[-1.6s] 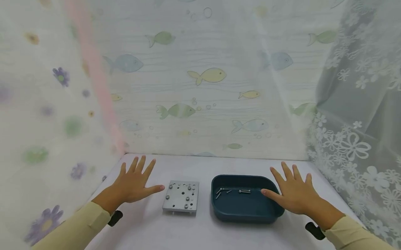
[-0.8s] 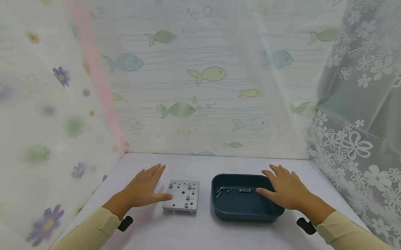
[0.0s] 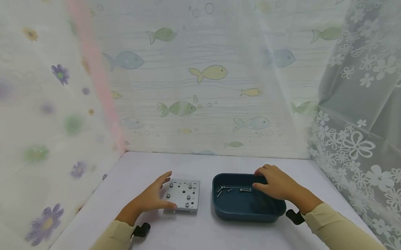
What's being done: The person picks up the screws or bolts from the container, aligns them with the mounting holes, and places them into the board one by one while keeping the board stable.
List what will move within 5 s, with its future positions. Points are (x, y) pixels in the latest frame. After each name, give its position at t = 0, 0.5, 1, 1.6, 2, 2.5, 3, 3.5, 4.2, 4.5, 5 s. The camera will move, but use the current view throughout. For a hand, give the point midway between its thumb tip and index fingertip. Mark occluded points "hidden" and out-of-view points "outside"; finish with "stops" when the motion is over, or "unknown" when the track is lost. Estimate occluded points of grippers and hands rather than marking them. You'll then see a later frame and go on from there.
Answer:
silver bolt: (246, 190) (246, 190) (246, 190) (243, 190) (242, 191) (241, 190) (237, 184) (229, 180) (213, 185) (206, 189) (196, 195)
right hand: (251, 181) (247, 182) (242, 183) (241, 190) (240, 192) (239, 192) (234, 181) (226, 178) (211, 184) (204, 187) (194, 192)

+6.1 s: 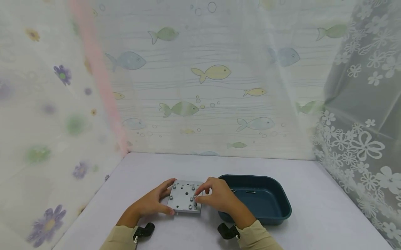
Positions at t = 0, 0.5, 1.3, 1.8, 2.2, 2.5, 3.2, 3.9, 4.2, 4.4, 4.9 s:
right hand: (193, 197) (194, 198) (194, 204) (196, 199) (204, 191) (212, 186) (222, 183) (224, 189) stops

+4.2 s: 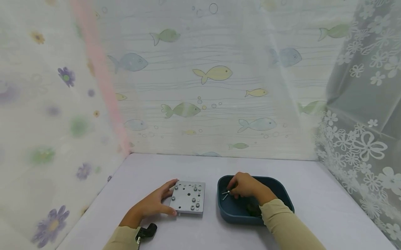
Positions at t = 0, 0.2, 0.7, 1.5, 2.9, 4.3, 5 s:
silver bolt: (226, 192) (226, 193) (226, 190) (220, 178) (195, 186) (189, 194) (189, 194)
right hand: (227, 192) (228, 193) (227, 190) (221, 177) (193, 185) (186, 194) (189, 189)

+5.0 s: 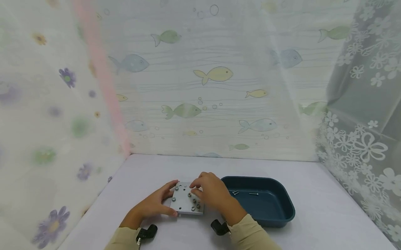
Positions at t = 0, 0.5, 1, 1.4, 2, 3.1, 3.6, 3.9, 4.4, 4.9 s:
silver bolt: (228, 201) (228, 201) (228, 201) (228, 201) (227, 200) (228, 198) (224, 192) (218, 192) (198, 200) (183, 205)
right hand: (189, 190) (207, 182) (222, 186) (229, 194) (229, 199) (228, 195) (225, 189) (218, 189) (197, 197) (182, 203)

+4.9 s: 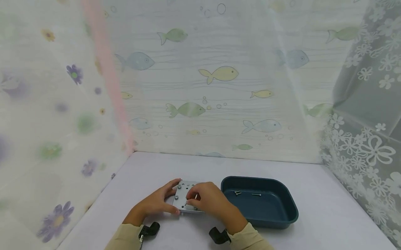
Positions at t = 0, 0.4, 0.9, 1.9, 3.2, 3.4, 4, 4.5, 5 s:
right hand: (185, 201) (181, 204) (180, 207) (181, 208) (179, 206) (179, 206) (181, 202) (216, 183) (234, 192)

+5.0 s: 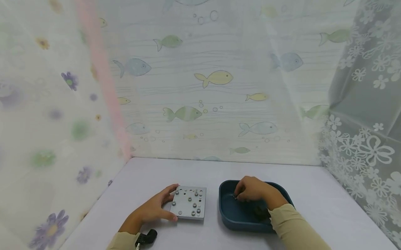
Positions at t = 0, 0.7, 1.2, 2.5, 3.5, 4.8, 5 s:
silver bolt: (199, 210) (199, 210) (199, 210) (199, 210) (199, 210) (200, 217) (200, 219)
silver bolt: (180, 212) (180, 212) (180, 212) (180, 212) (180, 212) (181, 221) (180, 221)
short silver bolt: (236, 197) (238, 202) (237, 203) (230, 192) (217, 192) (200, 204) (200, 205)
right hand: (235, 198) (237, 203) (236, 203) (229, 193) (215, 191) (197, 203) (198, 203)

